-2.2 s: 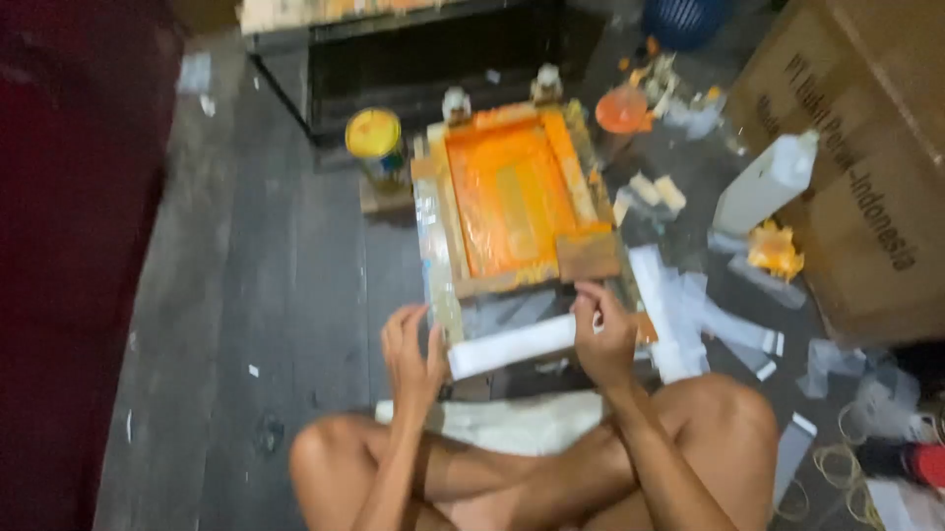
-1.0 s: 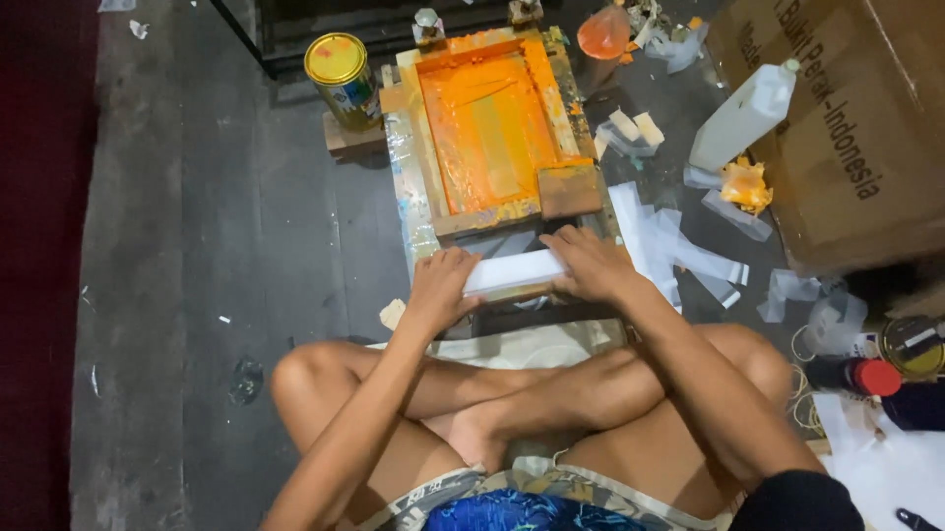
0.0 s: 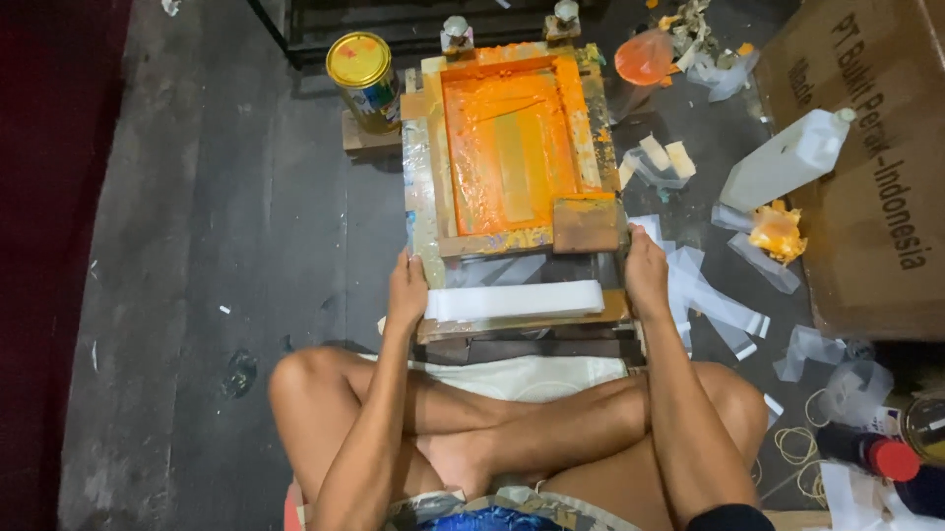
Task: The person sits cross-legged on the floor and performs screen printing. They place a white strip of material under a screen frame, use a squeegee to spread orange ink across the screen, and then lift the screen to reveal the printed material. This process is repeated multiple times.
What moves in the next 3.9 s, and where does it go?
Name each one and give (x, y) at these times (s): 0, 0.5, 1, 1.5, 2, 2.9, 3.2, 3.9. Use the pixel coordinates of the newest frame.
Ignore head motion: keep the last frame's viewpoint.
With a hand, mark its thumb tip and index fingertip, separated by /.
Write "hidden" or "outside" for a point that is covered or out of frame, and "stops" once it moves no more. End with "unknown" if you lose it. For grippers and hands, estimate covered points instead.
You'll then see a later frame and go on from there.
left hand: (415, 254)/(412, 242) (412, 256)/(414, 244) (474, 321)/(457, 271) (477, 324)/(486, 286) (476, 325)/(475, 276) (498, 328)/(475, 272) (484, 323)/(476, 274) (472, 294)/(463, 293)
right hand: (643, 226)/(631, 226) (635, 230)/(626, 227) (587, 294)/(581, 273) (574, 310)/(562, 277) (581, 310)/(574, 274) (571, 292)/(577, 269) (564, 303)/(573, 273) (572, 297)/(583, 268)

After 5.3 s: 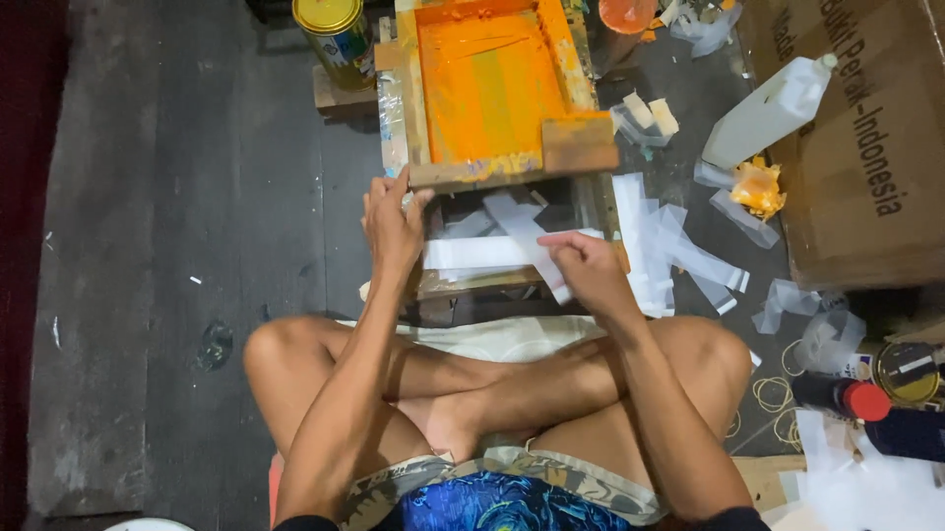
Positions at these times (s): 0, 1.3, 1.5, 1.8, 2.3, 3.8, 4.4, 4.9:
translucent white strip: (529, 245) (500, 159) (498, 158) (501, 153) (501, 152) hidden hidden hidden
wooden screen frame with orange ink: (495, 84) (495, 30) (495, 29) (495, 26) (494, 24) (495, 96) stops
wooden squeegee: (577, 143) (577, 143) (577, 143) (577, 143) (577, 143) (577, 143) (546, 138) (485, 34)
left hand: (429, 191)/(405, 169) (407, 105)/(387, 83) (404, 101)/(385, 80) (405, 97)/(384, 75) (405, 97)/(385, 76) (436, 215)/(420, 194) (431, 145)/(414, 145) (422, 132)/(408, 112)
right hand: (554, 253)/(537, 240) (510, 219)/(504, 210) (515, 220)/(510, 212) (512, 217)/(505, 207) (518, 219)/(513, 211) (538, 214)/(530, 214) (564, 174)/(551, 150) (504, 81)/(491, 75)

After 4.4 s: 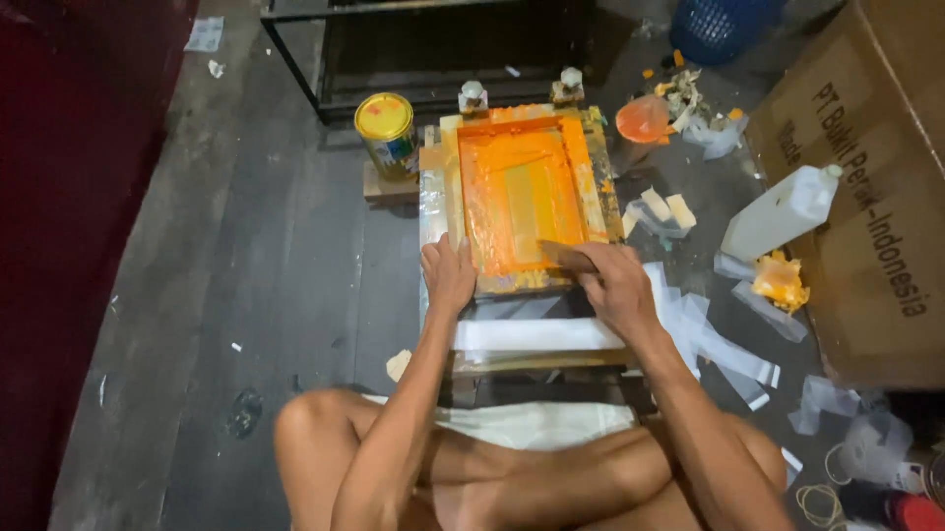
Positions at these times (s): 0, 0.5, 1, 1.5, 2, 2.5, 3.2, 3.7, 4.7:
wooden squeegee: (570, 255) (520, 175) (528, 249) (524, 197) (527, 197) (534, 262) (521, 187) (532, 258) (524, 214)
left hand: (464, 239)/(448, 237) (456, 227)/(445, 209) (455, 226)/(443, 204) (458, 232)/(445, 216) (457, 228)/(446, 210) stops
right hand: (585, 270)/(573, 250) (531, 187)/(520, 181) (544, 254)/(540, 262) (533, 205)/(530, 211) (533, 207)/(531, 212) (546, 269)/(545, 276) (529, 195)/(522, 198) (542, 265)/(544, 271) (534, 222)/(533, 229)

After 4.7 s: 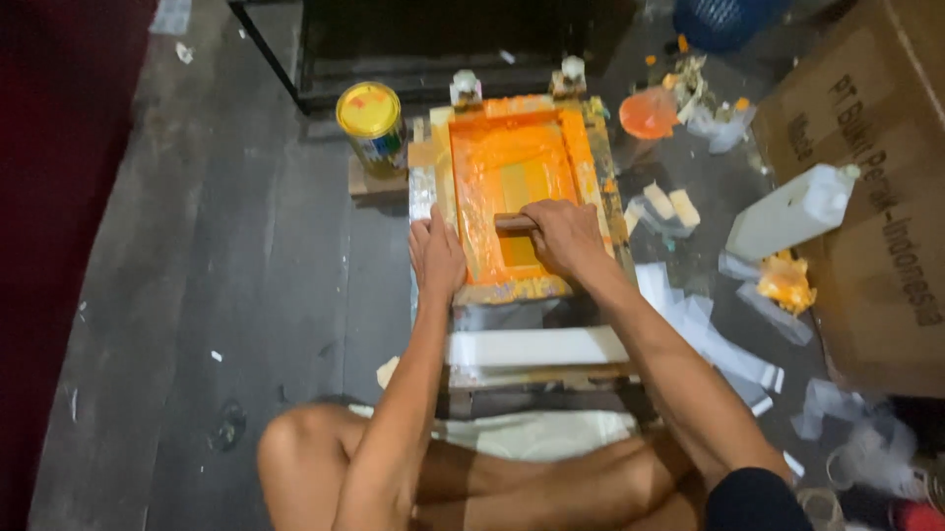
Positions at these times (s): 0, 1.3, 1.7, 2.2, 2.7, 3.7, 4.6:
wooden squeegee: (527, 223) (517, 206) (519, 209) (526, 253) (527, 253) (519, 197) (524, 250)
right hand: (536, 226)/(534, 234) (527, 215)/(524, 220) (526, 217)/(525, 222) (527, 253)/(533, 265) (530, 255)/(534, 262) (526, 204)/(518, 207) (526, 251)/(532, 259)

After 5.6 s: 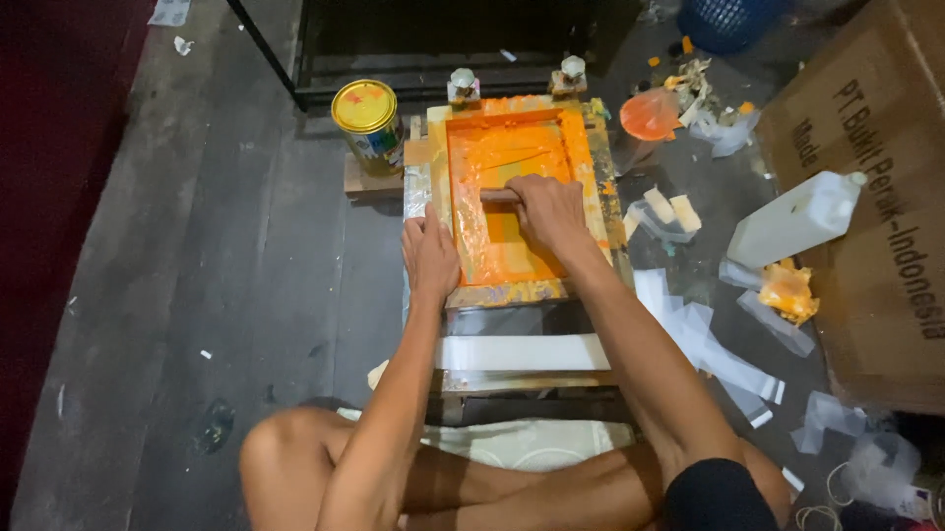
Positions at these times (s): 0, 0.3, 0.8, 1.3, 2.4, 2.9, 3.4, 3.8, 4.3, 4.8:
wooden squeegee: (514, 196) (518, 238) (520, 265) (516, 200) (508, 193) (518, 276) (518, 276) (517, 277) (519, 265) (520, 274)
left hand: (444, 229)/(430, 205) (444, 228)/(430, 205) (442, 227)/(429, 204) (444, 231)/(430, 208) (442, 229)/(429, 206) (440, 225)/(427, 199) (440, 224)/(425, 199) (440, 233)/(424, 206) (489, 280)/(500, 256) (488, 284)/(499, 268)
right hand: (520, 201)/(520, 207) (527, 241)/(529, 252) (530, 267)/(533, 276) (522, 201)/(524, 213) (516, 196)/(516, 205) (527, 275)/(530, 285) (528, 277)/(525, 279) (530, 279)/(526, 266) (538, 270)/(526, 259) (543, 279)/(528, 271)

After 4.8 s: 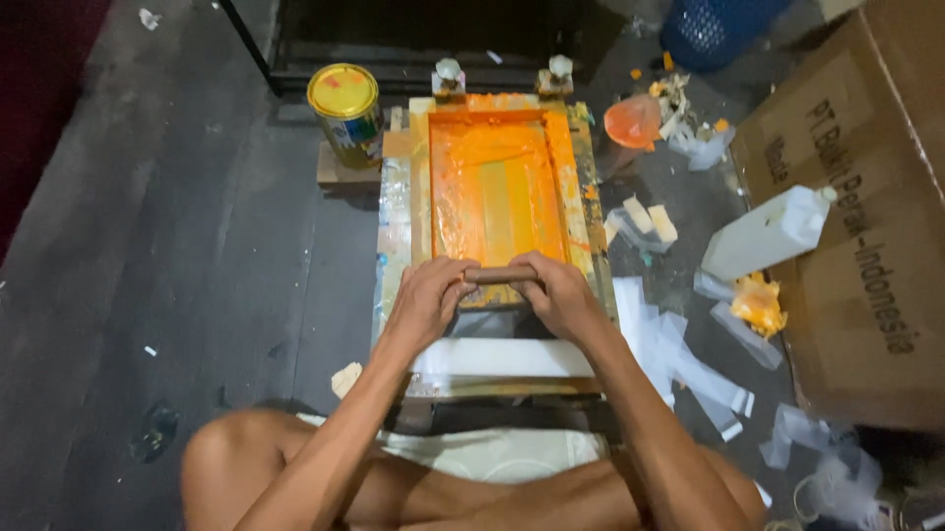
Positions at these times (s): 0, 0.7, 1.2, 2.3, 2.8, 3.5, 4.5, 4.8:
wooden squeegee: (501, 274) (501, 276) (499, 267) (497, 263) (508, 257) (499, 263) (498, 220) (499, 275)
left hand: (467, 284)/(479, 267) (469, 287)/(482, 275) (468, 276)/(480, 259) (467, 274)/(478, 257) (446, 252)/(413, 221) (438, 264)/(415, 225) (426, 216)/(408, 190) (425, 216)/(407, 190)
right hand: (524, 281)/(510, 271) (521, 283)/(514, 280) (519, 277)/(507, 264) (521, 274)/(507, 258) (506, 275)/(510, 257) (520, 279)/(500, 258) (507, 222)/(503, 231) (516, 286)/(506, 281)

